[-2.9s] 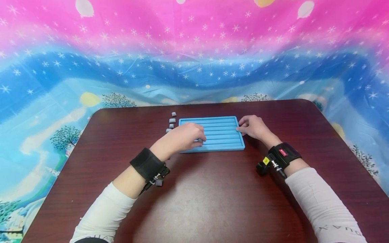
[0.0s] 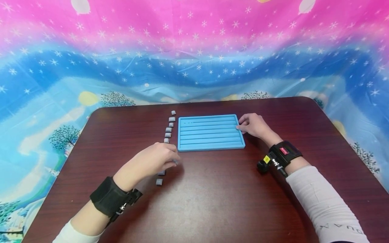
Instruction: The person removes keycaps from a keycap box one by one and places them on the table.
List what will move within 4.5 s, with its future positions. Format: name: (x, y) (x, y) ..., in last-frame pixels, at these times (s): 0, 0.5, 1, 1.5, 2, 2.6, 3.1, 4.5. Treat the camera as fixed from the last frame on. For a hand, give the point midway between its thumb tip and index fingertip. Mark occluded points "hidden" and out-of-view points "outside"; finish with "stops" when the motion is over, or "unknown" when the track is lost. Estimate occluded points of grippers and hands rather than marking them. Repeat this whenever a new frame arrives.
small gray keycap: (176, 162) (170, 167) (168, 174) (165, 181) (163, 188) (158, 194) stops
left hand: (179, 166) (174, 172) (172, 176) (168, 184) (165, 192) (160, 199) (161, 199) (163, 194)

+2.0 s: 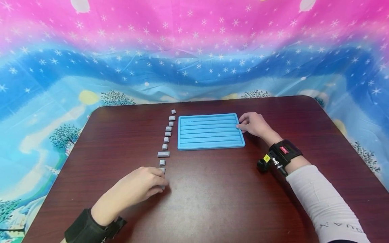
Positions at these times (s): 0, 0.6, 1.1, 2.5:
small gray keycap: (163, 187) (157, 193) stops
left hand: (165, 191) (160, 197) (161, 198) (163, 192)

